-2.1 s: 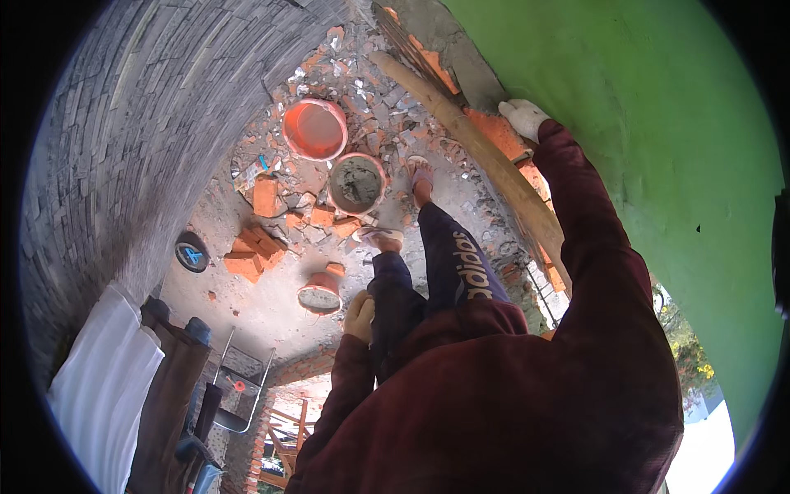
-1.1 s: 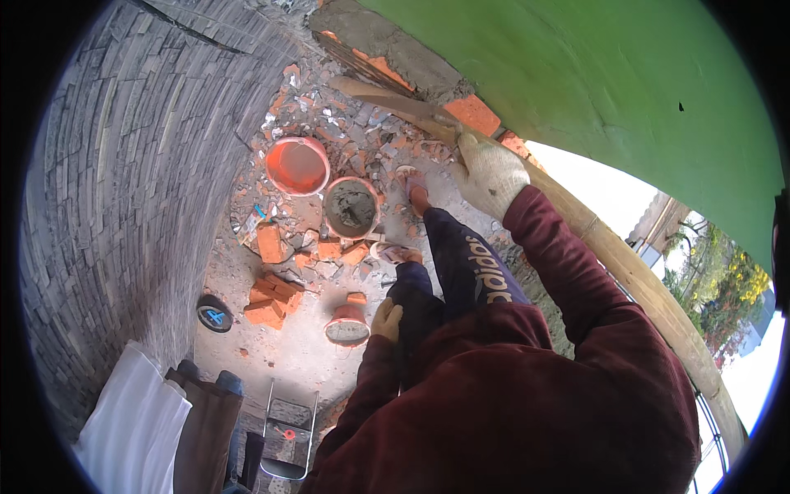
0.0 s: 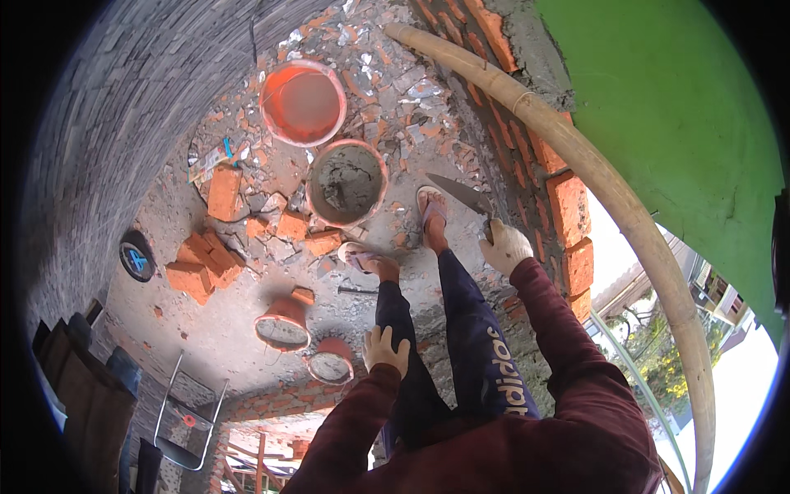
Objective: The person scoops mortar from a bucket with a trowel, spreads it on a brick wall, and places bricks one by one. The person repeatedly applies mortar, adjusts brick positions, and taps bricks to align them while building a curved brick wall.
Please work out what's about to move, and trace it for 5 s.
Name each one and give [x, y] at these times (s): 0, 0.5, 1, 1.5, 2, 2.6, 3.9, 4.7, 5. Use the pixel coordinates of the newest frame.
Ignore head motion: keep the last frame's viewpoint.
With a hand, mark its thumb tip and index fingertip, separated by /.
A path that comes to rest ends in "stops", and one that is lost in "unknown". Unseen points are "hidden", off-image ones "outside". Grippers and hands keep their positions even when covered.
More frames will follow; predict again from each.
steel trowel with wooden handle: [467, 196] [410, 180] [363, 168] [377, 196] [386, 258] [566, 51] [519, 46] [306, 134] [378, 132]
orange mortar bucket: [347, 183] [347, 183] [347, 183] [371, 183] [336, 260] [250, 336] [270, 340] [258, 223] [292, 227]
left hand: [406, 343]/[388, 327] [415, 347]/[400, 334] [340, 220]/[311, 214] [353, 217]/[350, 214] [317, 305]/[316, 272] [258, 400]/[236, 367] [293, 422]/[266, 384] [196, 345]/[178, 289] [165, 262]/[170, 265]
right hand: [486, 235]/[496, 226] [380, 162]/[373, 152] [387, 176]/[392, 174] [403, 219]/[407, 214] [439, 302]/[437, 294] [569, 96]/[570, 87] [550, 66]/[550, 67] [417, 167]/[396, 135] [474, 203]/[466, 181]

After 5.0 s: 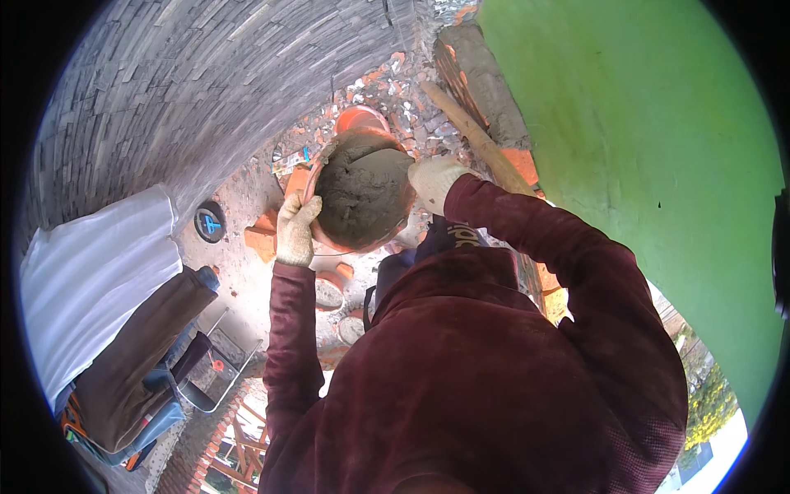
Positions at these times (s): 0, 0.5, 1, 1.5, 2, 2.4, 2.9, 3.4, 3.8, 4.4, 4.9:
steel trowel with wooden handle: [393, 165] [390, 183] [431, 134] [501, 48] [491, 67] [481, 54] [506, 97] [459, 41] [515, 138] [529, 132] [399, 184]
orange mortar bucket: [362, 190] [380, 169] [384, 153] [349, 193] [346, 224] [354, 213] [353, 212] [361, 220] [367, 231] [357, 218] [370, 199]
left hand: [318, 194]/[318, 196] [331, 179]/[335, 189] [339, 172]/[341, 181] [314, 227]/[318, 232] [313, 258]/[318, 261] [319, 250]/[323, 251] [319, 248]/[323, 250] [331, 255]/[335, 263] [342, 265]/[347, 270] [325, 244]/[331, 252] [339, 224]/[342, 229]
right hand: [428, 194]/[427, 186] [426, 206]/[431, 201] [474, 169]/[469, 164] [497, 85]/[505, 82] [499, 84]/[505, 95] [493, 72]/[497, 82] [518, 114]/[524, 121] [467, 60]/[470, 58] [525, 143]/[533, 141] [541, 160]/[547, 158] [442, 198]/[440, 190]

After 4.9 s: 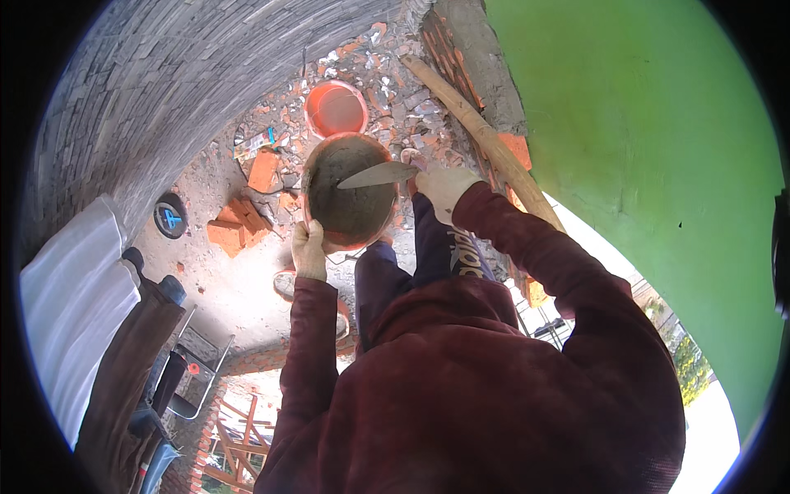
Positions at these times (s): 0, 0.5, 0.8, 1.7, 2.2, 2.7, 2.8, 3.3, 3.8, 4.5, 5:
steel trowel with wooden handle: [385, 174] [391, 214] [393, 179] [373, 177] stops
orange mortar bucket: [351, 191] [364, 215] [377, 184] [361, 182] stops
red clay brick: [225, 236] [225, 236] [225, 236] [241, 228] [316, 204] [444, 59] [462, 59] [400, 107] [481, 51] [482, 25] [482, 25]
left hand: [315, 222]/[318, 227] [369, 220]/[362, 221] [367, 199]/[365, 194] [248, 241]/[253, 234] [322, 233]/[345, 207] [384, 181]/[382, 165] [380, 168]/[389, 155] [423, 139]/[409, 122] [465, 158]/[443, 132] [415, 276]/[400, 263] [413, 274]/[399, 264]
right hand: [438, 192]/[434, 182] [411, 240]/[419, 233] [409, 208]/[414, 201] [361, 212]/[363, 195] [320, 216]/[338, 168] [439, 72]/[467, 36] [472, 64]/[470, 55] [425, 110]/[443, 77] [467, 59]/[497, 26] [467, 33]/[490, 4] [467, 35]/[487, 1]

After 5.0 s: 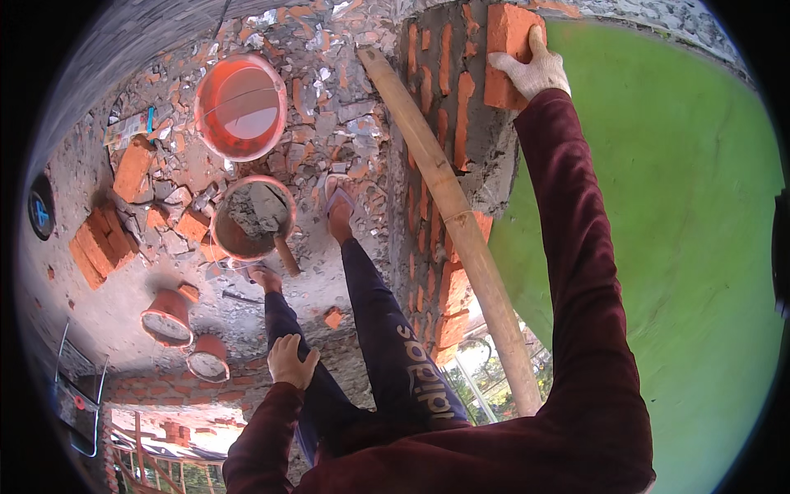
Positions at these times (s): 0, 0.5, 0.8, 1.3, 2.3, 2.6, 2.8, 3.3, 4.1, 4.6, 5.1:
steel trowel with wooden handle: [270, 214] [270, 214] [270, 214] [270, 214] [272, 215] [281, 203] [271, 218] [293, 209] [314, 332] [437, 317] [462, 250]
orange mortar bucket: [253, 217] [253, 217] [253, 217] [253, 217] [253, 217] [253, 217] [253, 217] [272, 218] [292, 311] [298, 320] [277, 346]
red clay brick: [513, 54] [508, 42] [508, 37] [510, 44] [518, 78] stops
left hand: [314, 354]/[296, 336] [303, 360]/[285, 342] [304, 361]/[285, 340] [313, 363]/[293, 343] [269, 339]/[255, 323] [245, 289]/[227, 274] [233, 239]/[224, 232] [250, 219]/[252, 230] [236, 334]/[236, 339] [252, 337]/[251, 351] [235, 374]/[234, 389]
right hand: [487, 59]/[534, 27] [477, 63]/[522, 32] [478, 62]/[517, 32] [476, 58]/[518, 32] [269, 269]/[289, 248] [278, 248]/[290, 233] [301, 242]/[304, 228] [313, 229]/[312, 222] [347, 380]/[339, 358] [438, 333]/[444, 328] [456, 272]/[459, 263]

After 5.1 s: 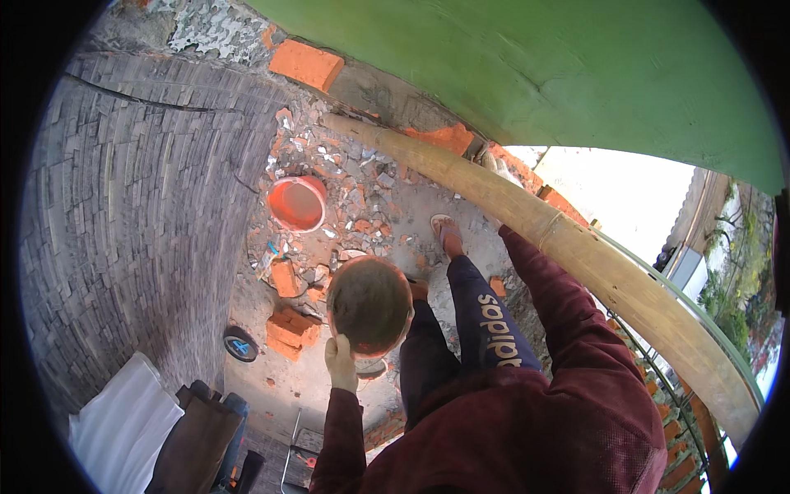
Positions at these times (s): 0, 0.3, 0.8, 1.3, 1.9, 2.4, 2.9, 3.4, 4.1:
steel trowel with wooden handle: [476, 148] [472, 148] [475, 151] [373, 299] [351, 329] [336, 405] [442, 317] [474, 280] [511, 235]
orange mortar bucket: [369, 306] [373, 306] [381, 302] [341, 361] [311, 434] [325, 450] [390, 312] [373, 323] [382, 319]
left hand: [340, 334]/[345, 346] [345, 339]/[350, 348] [344, 333]/[351, 344] [294, 371]/[302, 374] [261, 439]/[259, 431] [275, 462]/[282, 457] [337, 328]/[345, 334] [346, 348]/[349, 359] [347, 347]/[350, 360]
right hand: [473, 167]/[477, 158] [460, 165]/[473, 152] [474, 181]/[478, 170] [443, 347]/[436, 327] [409, 389]/[399, 370] [382, 463]/[382, 453] [480, 371]/[471, 358] [498, 212]/[501, 200] [516, 256]/[519, 241]

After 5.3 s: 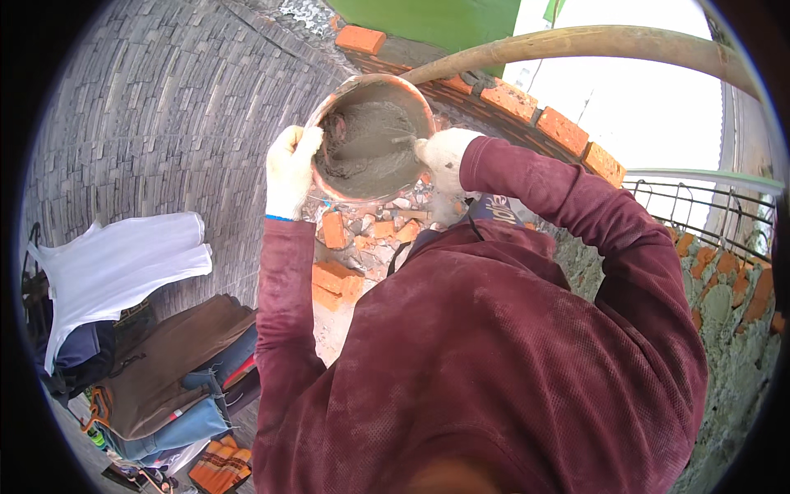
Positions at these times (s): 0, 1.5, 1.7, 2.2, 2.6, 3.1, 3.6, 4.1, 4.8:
steel trowel with wooden handle: [395, 142] [495, 137] [507, 113] [496, 79] [489, 81] [479, 77] [477, 78] [513, 88] [495, 136]
orange mortar bucket: [370, 138] [432, 162] [425, 188] [423, 226] [431, 208] [438, 199] [435, 208] [435, 183] [434, 157]
left hand: [315, 128]/[313, 145] [397, 179]/[400, 188] [403, 208]/[406, 215] [402, 247]/[403, 254] [412, 235]/[412, 242] [432, 224]/[430, 229] [429, 227]/[428, 231] [421, 198]/[424, 204] [420, 163]/[419, 174]
right hand: [435, 171]/[432, 159] [522, 173]/[517, 170] [524, 137]/[522, 132] [505, 112]/[508, 112] [505, 105]/[506, 108] [494, 77]/[498, 89] [493, 83]/[501, 93] [529, 111]/[534, 111] [516, 154]/[516, 144]

